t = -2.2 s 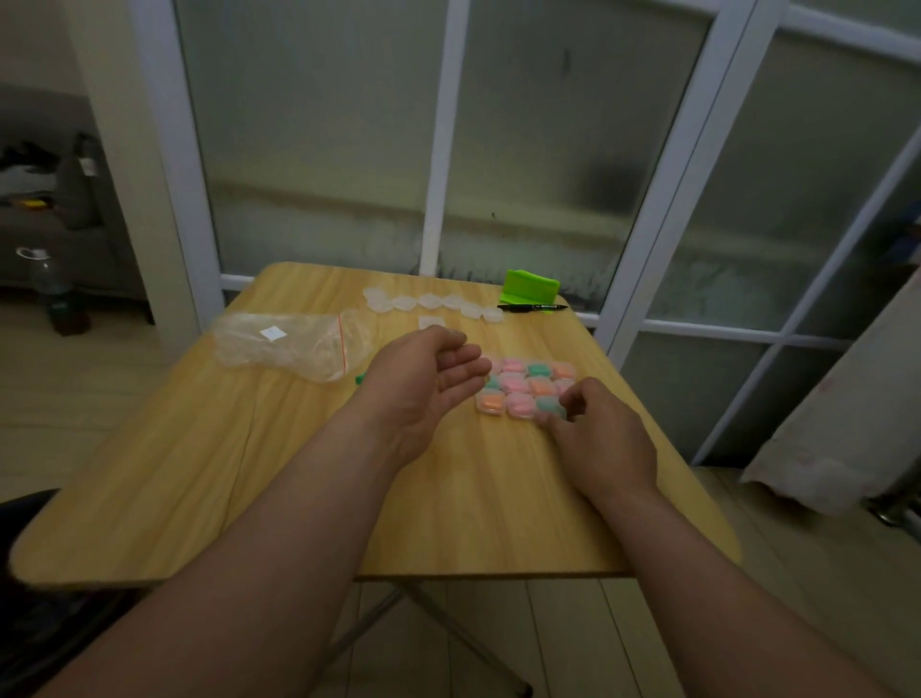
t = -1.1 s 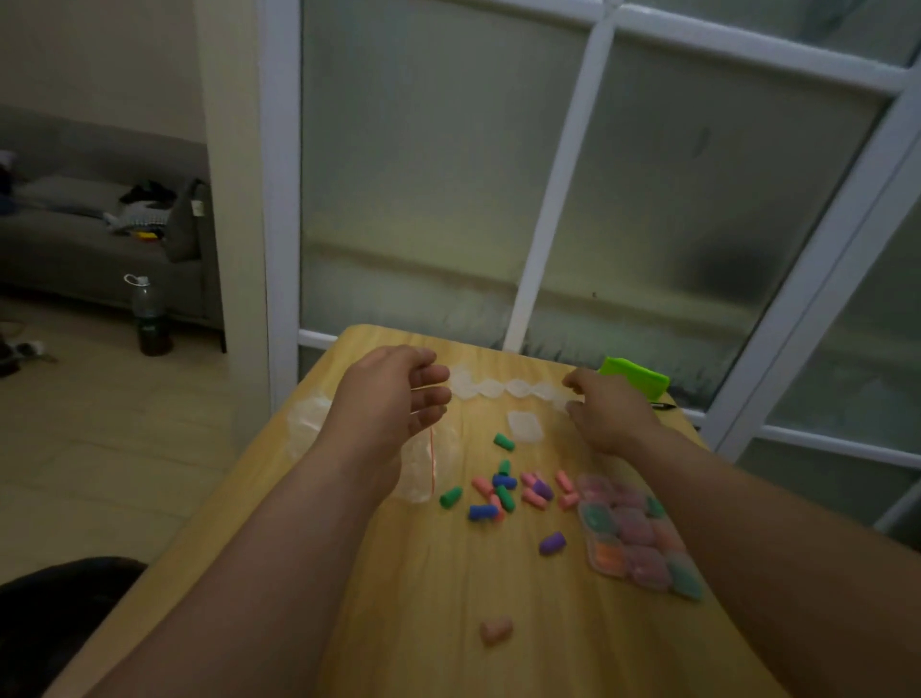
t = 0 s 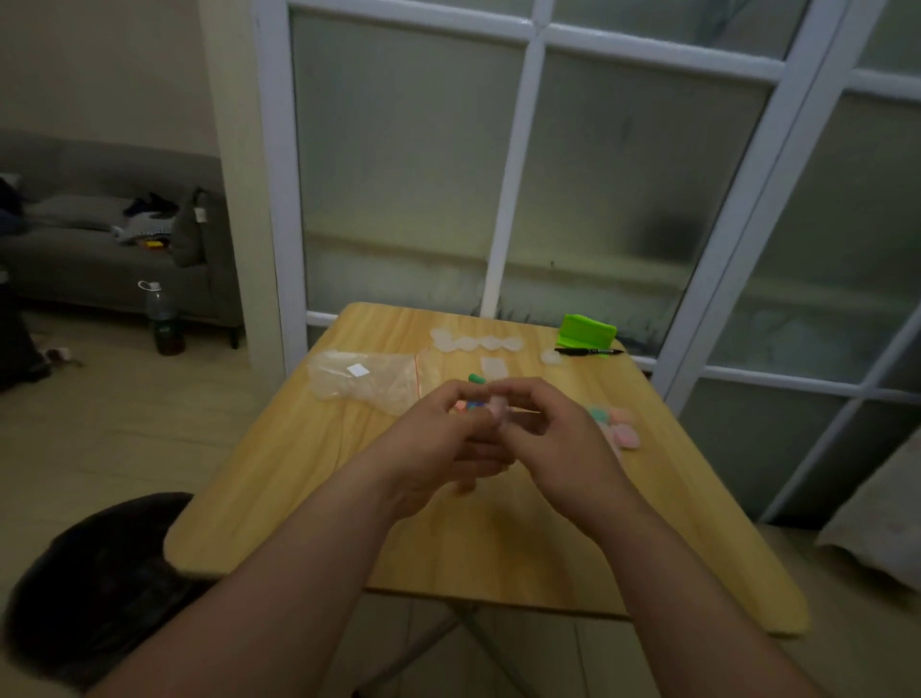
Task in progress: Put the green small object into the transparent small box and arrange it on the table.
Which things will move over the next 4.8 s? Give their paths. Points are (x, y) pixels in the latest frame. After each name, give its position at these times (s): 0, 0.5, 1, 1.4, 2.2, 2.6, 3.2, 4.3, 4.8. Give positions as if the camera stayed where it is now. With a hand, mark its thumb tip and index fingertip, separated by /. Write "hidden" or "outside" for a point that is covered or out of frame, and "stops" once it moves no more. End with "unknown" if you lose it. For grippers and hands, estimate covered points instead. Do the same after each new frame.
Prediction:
small clear hinged box: (497, 410) (511, 417) (504, 432) (505, 426) (443, 404) (402, 406) (404, 406) (436, 426) (430, 422)
green foam earplug: (474, 415) (474, 415) (474, 415) (474, 415) (474, 415) (474, 415) (474, 415) (432, 425) (429, 428)
left hand: (506, 406)/(504, 401) (518, 415)/(521, 406) (513, 430)/(512, 424) (481, 421)/(496, 414) (436, 373)/(469, 382) (413, 381)/(425, 380) (381, 372)/(419, 379) (428, 387)/(463, 400) (421, 380)/(450, 392)
right hand: (497, 411)/(493, 387) (514, 411)/(509, 419) (503, 425)/(507, 428) (532, 414)/(516, 419) (543, 394)/(529, 397) (510, 422)/(502, 423) (492, 407)/(480, 401) (447, 426)/(432, 414) (443, 426)/(432, 418)

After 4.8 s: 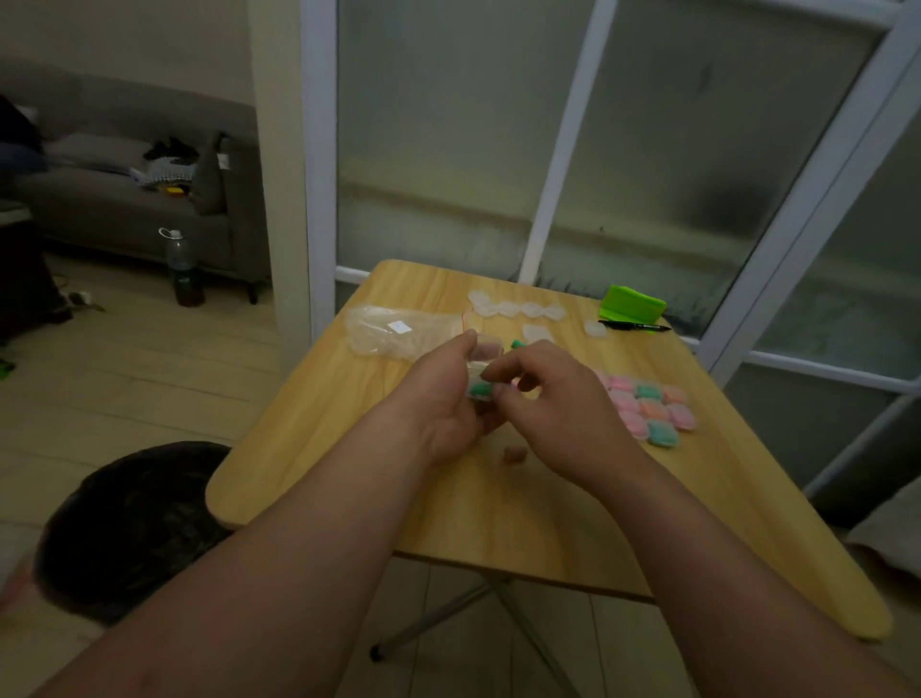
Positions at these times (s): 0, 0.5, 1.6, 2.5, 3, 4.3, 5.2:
small clear hinged box: (481, 384) (414, 356) (478, 375) (519, 391) (526, 387) (557, 401) (725, 424)
green foam earplug: (481, 390) (417, 365) (479, 386) (513, 401) (520, 400) (549, 405) (715, 424)
green foam earplug: hidden (478, 378) (522, 355) (517, 390) (522, 392) (553, 400) (717, 419)
left hand: (474, 339)/(504, 354) (403, 313)/(433, 328) (468, 334)/(498, 351) (513, 349)/(541, 365) (515, 339)/(547, 370) (556, 403)/(569, 387) (604, 372)/(608, 375)
right hand: (498, 389)/(488, 379) (499, 367)/(489, 355) (529, 362)/(530, 349) (534, 385)/(522, 374) (579, 359)/(565, 353) (556, 416)/(581, 361) (708, 425)/(727, 418)

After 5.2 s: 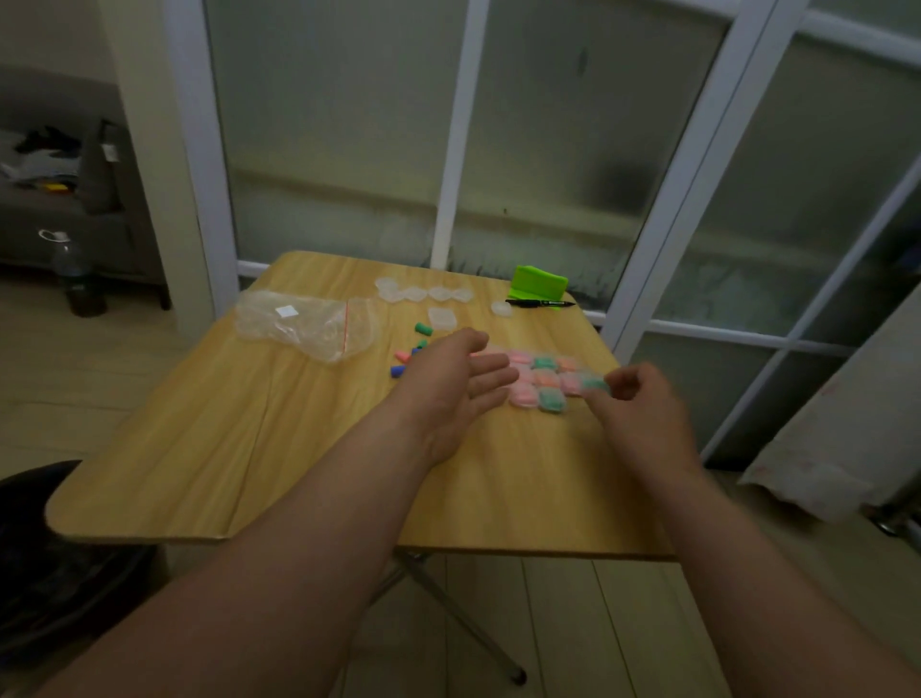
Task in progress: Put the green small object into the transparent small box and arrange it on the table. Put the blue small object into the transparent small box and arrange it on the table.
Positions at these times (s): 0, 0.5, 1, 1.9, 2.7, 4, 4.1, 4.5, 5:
small clear hinged box: (594, 384) (579, 399) (578, 398) hidden (580, 404) stops
small clear hinged box: (501, 308) (501, 308) (501, 308) (501, 308) (500, 305) (434, 370) (443, 378) (454, 377) (450, 389)
green foam earplug: (594, 386) (579, 400) hidden hidden hidden hidden hidden hidden hidden
green foam earplug: (594, 381) (579, 396) hidden hidden hidden hidden hidden hidden hidden
left hand: (484, 345)/(493, 348) (467, 336)/(477, 346) (448, 325)/(461, 336) (335, 282)/(334, 295) (345, 274)/(361, 277) (441, 368)/(445, 360) (449, 380)/(454, 367) (460, 378)/(464, 362) (456, 388)/(464, 369)
right hand: (587, 387)/(604, 379) (577, 402)/(590, 394) (581, 396)/(593, 391) (484, 324)/(479, 326) (502, 313)/(496, 297) (444, 367)/(442, 356) (449, 369)/(441, 375) (459, 373)/(449, 380) (457, 381)/(448, 391)

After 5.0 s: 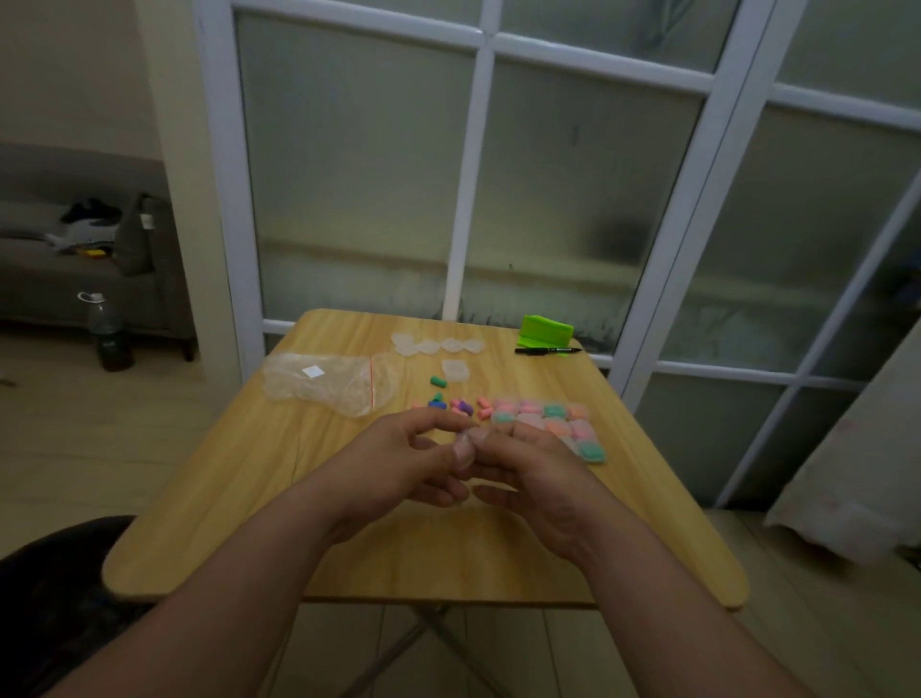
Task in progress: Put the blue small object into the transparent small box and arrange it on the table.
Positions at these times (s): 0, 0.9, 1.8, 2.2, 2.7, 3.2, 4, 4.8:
small clear hinged box: (466, 445) (468, 441) (352, 399) (365, 400) (379, 404) (403, 411) (392, 402) (358, 389)
blue foam earplug: (418, 424) (418, 424) (418, 424) (418, 424) (410, 426) (456, 398) (385, 413) (352, 401)
left hand: (473, 446)/(479, 426) (451, 430)/(469, 422) (343, 372)/(379, 386) (358, 372)/(392, 386) (367, 371)/(401, 391) (394, 382)/(430, 398) (378, 368)/(414, 386) (341, 358)/(378, 373)
right hand: (473, 437)/(464, 446) (483, 434)/(471, 438) (498, 407)/(487, 418) (462, 422)/(452, 419) (420, 415)/(414, 412) (467, 398)/(463, 393) (462, 382)/(448, 380) (432, 411)/(430, 401)

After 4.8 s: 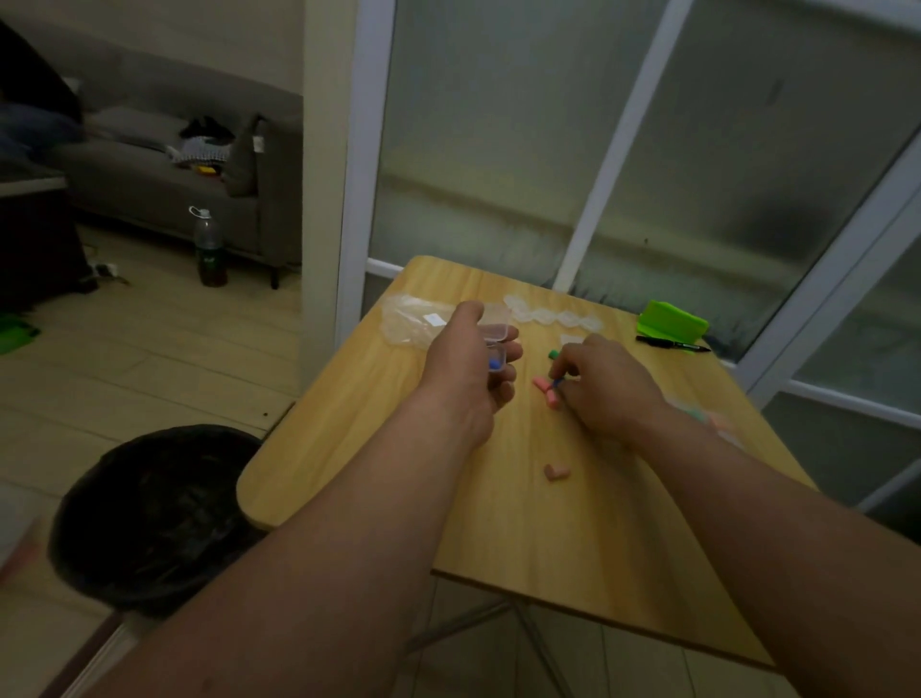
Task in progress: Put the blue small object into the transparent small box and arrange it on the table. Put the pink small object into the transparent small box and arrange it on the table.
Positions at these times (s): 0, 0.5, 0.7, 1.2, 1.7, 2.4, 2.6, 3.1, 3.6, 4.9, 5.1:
small clear hinged box: (494, 350) (544, 373) (558, 385) (562, 392) (561, 389) (640, 424) (687, 438) (754, 497) hidden hidden hidden
small clear hinged box: (514, 302) (514, 302) (514, 302) (514, 302) (514, 302) (514, 302) (514, 302) (514, 302) (514, 302) (540, 281) (574, 294)
blue foam earplug: (494, 363) (545, 385) (559, 397) (567, 404) (566, 394) (670, 434) (702, 447) (771, 507) hidden hidden hidden
blue foam earplug: (557, 383) (603, 362) (581, 368) (572, 395) (569, 389) (675, 429) (707, 441) (776, 501) hidden hidden hidden
left hand: (484, 313)/(522, 337) (537, 332)/(567, 364) (560, 343)/(585, 376) (570, 350)/(598, 384) (567, 350)/(595, 381) (643, 422)/(670, 417) (692, 427)/(710, 435) (661, 395)/(670, 403) (583, 325)/(589, 328) (488, 278)/(499, 281) (518, 301)/(525, 303)
right hand: (555, 388)/(553, 377) (602, 359)/(604, 352) (585, 376)/(589, 368) (583, 382)/(577, 375) (568, 396)/(570, 381) (633, 432)/(634, 393) (687, 451)/(691, 422) (757, 495)/(779, 491) (700, 423)/(707, 410) (536, 285)/(532, 270) (574, 282)/(568, 287)

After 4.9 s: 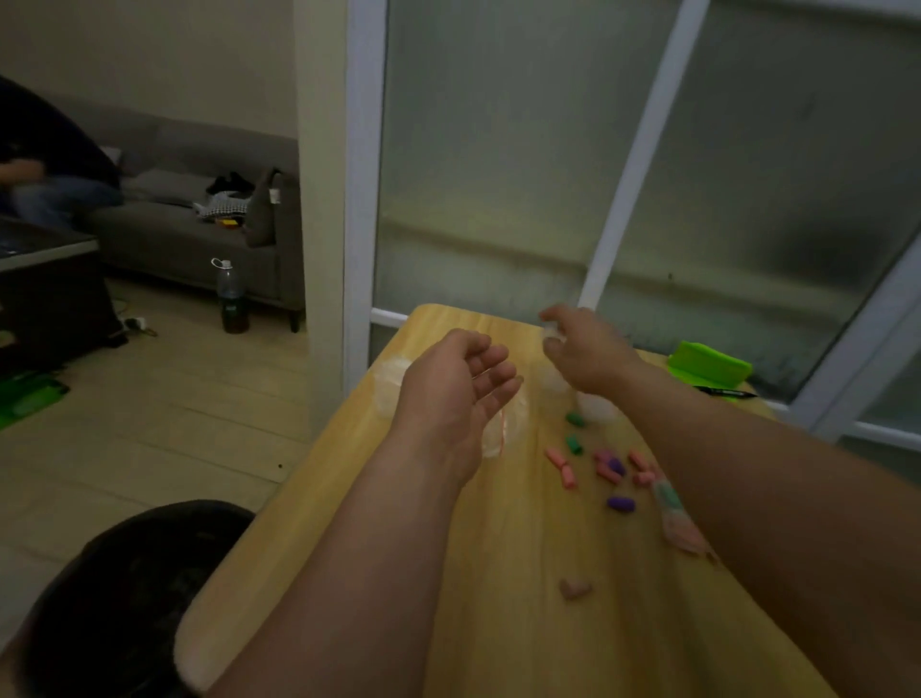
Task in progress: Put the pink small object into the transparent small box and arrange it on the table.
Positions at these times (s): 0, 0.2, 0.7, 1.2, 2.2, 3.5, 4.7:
small clear hinged box: (553, 331) (590, 354) (651, 487) (659, 514) (661, 530) (509, 463) (553, 479)
pink foam earplug: (567, 475) (567, 475) hidden hidden hidden (567, 469) (544, 488)
left hand: (484, 346)/(498, 348) (520, 373)/(529, 372) (660, 484)/(667, 468) (651, 504)/(651, 490) (671, 538)/(671, 512) (488, 414)/(539, 439) (537, 427)/(587, 455)
right hand: (548, 338)/(543, 319) (588, 341)/(582, 345) (654, 462)/(627, 470) (660, 512)/(654, 465) (657, 512)/(657, 513) (568, 465)/(581, 468) (656, 449)/(630, 436)

